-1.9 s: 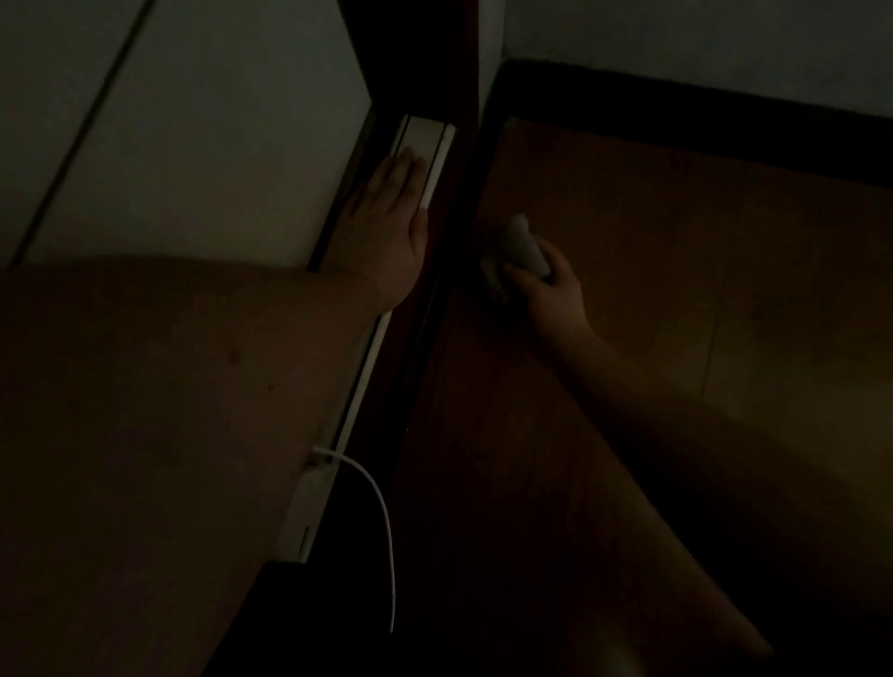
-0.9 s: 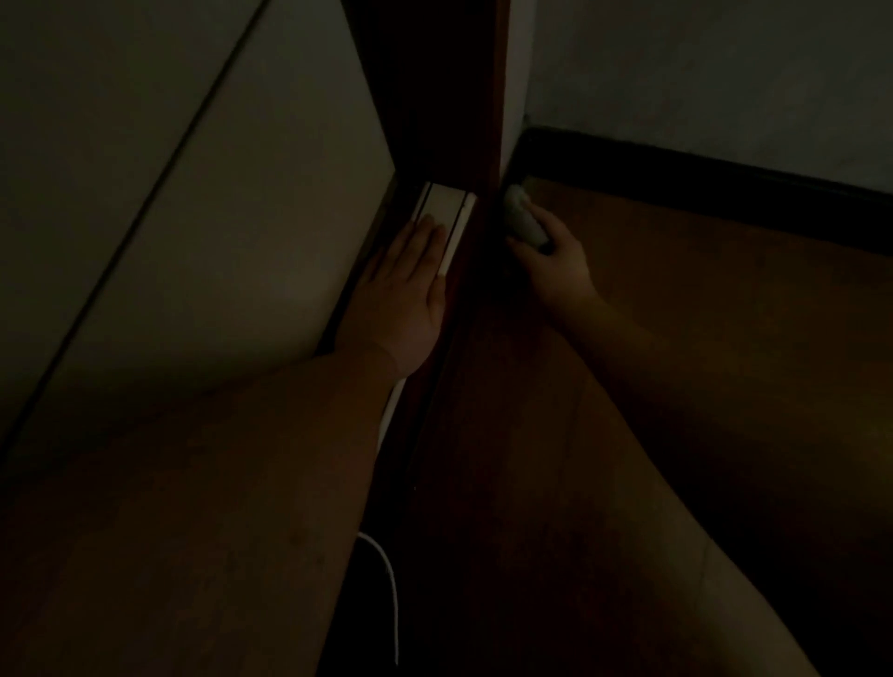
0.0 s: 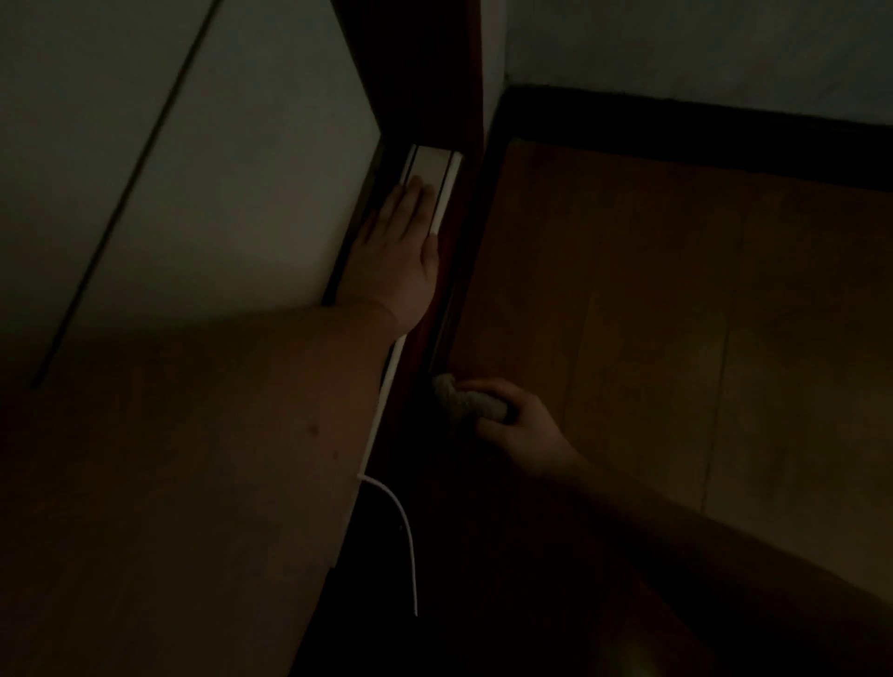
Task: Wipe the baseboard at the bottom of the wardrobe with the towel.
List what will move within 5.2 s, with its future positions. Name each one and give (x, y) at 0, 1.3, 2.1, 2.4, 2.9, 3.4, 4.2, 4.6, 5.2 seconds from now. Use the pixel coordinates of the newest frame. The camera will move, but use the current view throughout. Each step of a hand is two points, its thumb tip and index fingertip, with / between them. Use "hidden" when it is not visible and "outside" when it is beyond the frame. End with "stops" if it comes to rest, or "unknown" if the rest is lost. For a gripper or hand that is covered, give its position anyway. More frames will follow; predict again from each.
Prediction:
grey textured towel: (466, 405) (469, 324) (571, 215) (538, 146) (572, 142) (788, 179) (538, 114) (669, 132) (800, 187)
left hand: (428, 232)/(424, 185) (428, 229)/(424, 186) (432, 233)/(426, 187) (443, 237)/(433, 187) (437, 236)/(430, 189) (456, 245)/(452, 199) (469, 253)/(471, 203) (466, 253)/(468, 202) (559, 266)/(561, 205)
right hand: (473, 422)/(461, 386) (454, 355)/(466, 306) (554, 243)/(573, 200) (529, 166)/(542, 133) (582, 150)/(591, 134) (793, 189)/(812, 173) (537, 126)/(560, 117) (670, 141)/(698, 134) (797, 202)/(835, 178)

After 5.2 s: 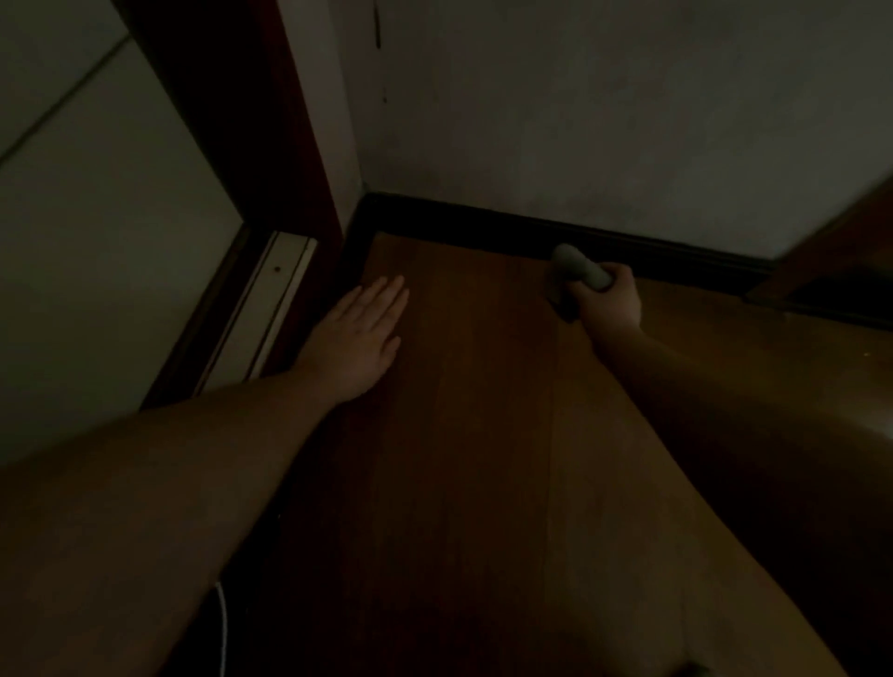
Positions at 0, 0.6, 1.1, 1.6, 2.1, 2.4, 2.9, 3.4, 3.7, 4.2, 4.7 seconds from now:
grey textured towel: (576, 274) (438, 230) (402, 210) (599, 247) (619, 255) (624, 264) (660, 268) (567, 272) (524, 257) (680, 286) (635, 297)
left hand: (401, 331)/(400, 282) (420, 371)/(407, 335) (418, 383)/(404, 345) (419, 385)/(413, 349) (423, 389)/(418, 352) (421, 392)/(411, 354) (430, 391)/(408, 357) (512, 387)/(482, 302) (510, 386)/(480, 304) (515, 383)/(483, 300) (530, 391)/(520, 302)
right hand: (574, 283)/(598, 268) (437, 243)/(454, 225) (402, 216)/(419, 215) (597, 254)/(617, 253) (615, 263)/(635, 261) (619, 269)/(640, 262) (643, 278)/(671, 255) (568, 281)/(580, 264) (527, 264)/(538, 261) (686, 294)/(698, 290) (634, 308)/(648, 286)

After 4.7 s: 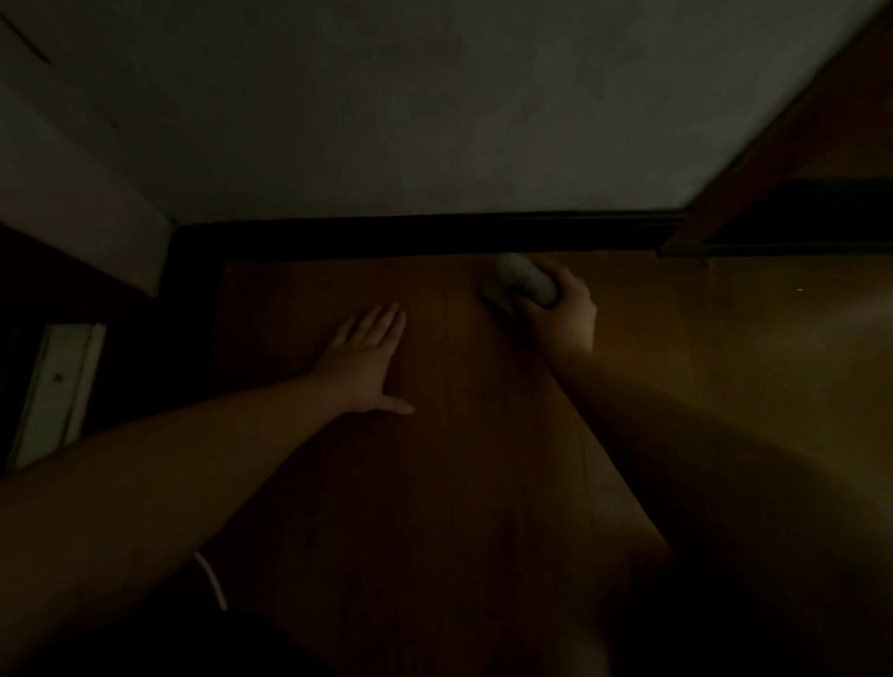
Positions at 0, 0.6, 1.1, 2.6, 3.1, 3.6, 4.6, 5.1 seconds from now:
grey textured towel: (519, 282) (475, 252) (630, 244) (690, 231) (430, 260) (617, 257) (776, 334) (658, 317)
left hand: (421, 412)/(398, 310) (439, 422)/(400, 313) (443, 421)/(404, 311) (442, 424)/(405, 314) (443, 423)/(405, 311) (442, 423)/(405, 313) (438, 403)/(410, 322) (506, 366)/(485, 307)
right hand: (519, 297)/(532, 266) (481, 268)/(493, 239) (634, 251)/(646, 231) (694, 240)/(717, 227) (433, 276)/(448, 252) (635, 265)/(645, 246) (773, 350)/(810, 295) (650, 342)/(675, 291)

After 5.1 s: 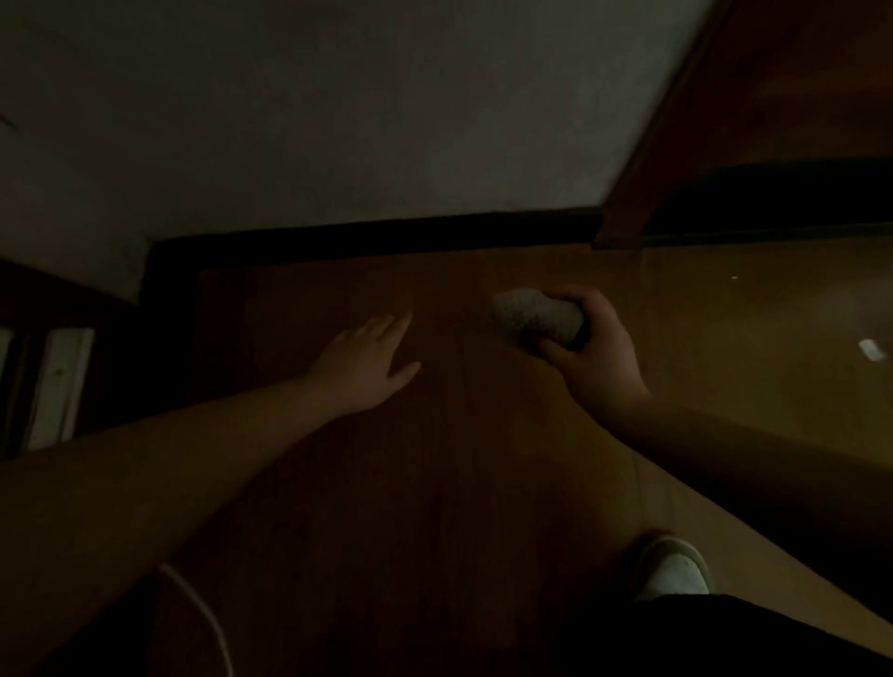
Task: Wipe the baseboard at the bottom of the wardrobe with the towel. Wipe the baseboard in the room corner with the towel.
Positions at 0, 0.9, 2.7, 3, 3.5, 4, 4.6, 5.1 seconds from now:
grey textured towel: (537, 317) (468, 401) (688, 500) hidden hidden hidden hidden hidden
left hand: (421, 360)/(409, 307) (359, 437)/(351, 389) outside unknown
right hand: (533, 339)/(550, 294) (460, 427)/(479, 373) (689, 585)/(720, 401) unknown

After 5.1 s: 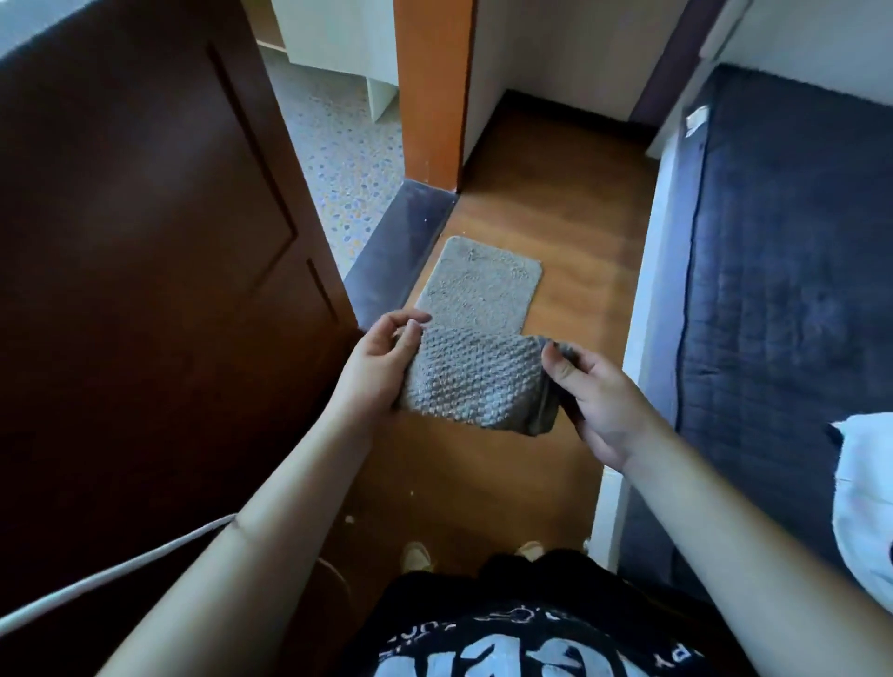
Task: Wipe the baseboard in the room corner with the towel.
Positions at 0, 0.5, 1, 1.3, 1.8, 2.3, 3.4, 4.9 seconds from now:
grey textured towel: (480, 378) (664, 241) (666, 166) (646, 124) (680, 73) (729, 22) outside outside
left hand: (423, 320)/(433, 321) (634, 221)/(634, 216) (672, 185)/(648, 149) (642, 135)/(639, 114) (670, 63)/(664, 67) (718, 18)/outside outside outside
right hand: (547, 342)/(523, 352) (694, 226)/(669, 235) (684, 160)/(677, 150) (658, 109)/(660, 95) (684, 53)/(681, 56) (743, 23)/(732, 20) outside outside

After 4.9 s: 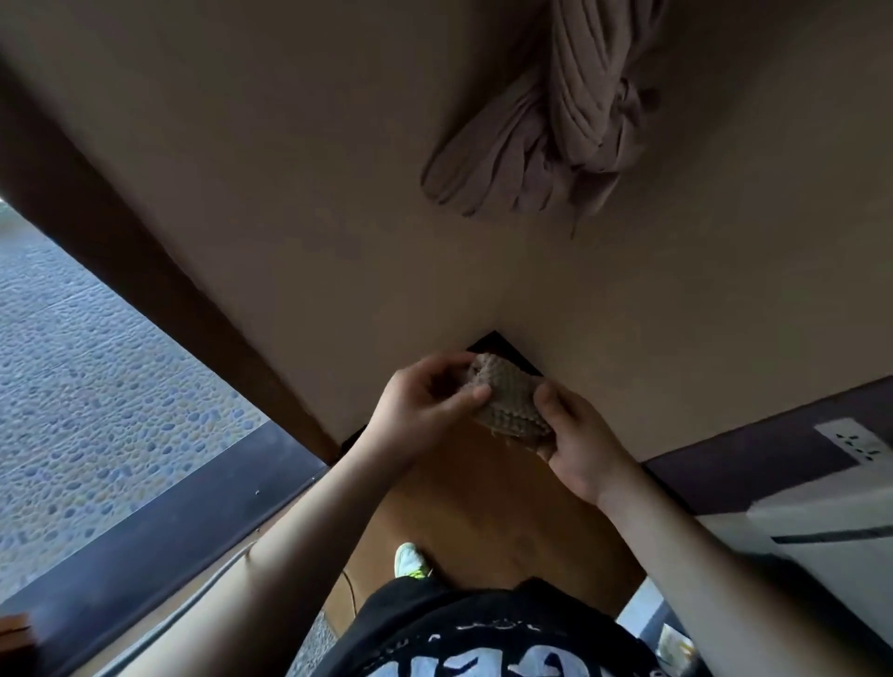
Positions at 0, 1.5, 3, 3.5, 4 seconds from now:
grey textured towel: (508, 399) (484, 352) (495, 355) (492, 349) (473, 361)
left hand: (489, 389)/(478, 362) (469, 365)/(462, 349) (448, 430)/(430, 405) unknown
right hand: (532, 384)/(504, 384) (482, 366)/(477, 348) (492, 359)/(498, 349) (493, 353)/(493, 350) (471, 368)/(473, 362)

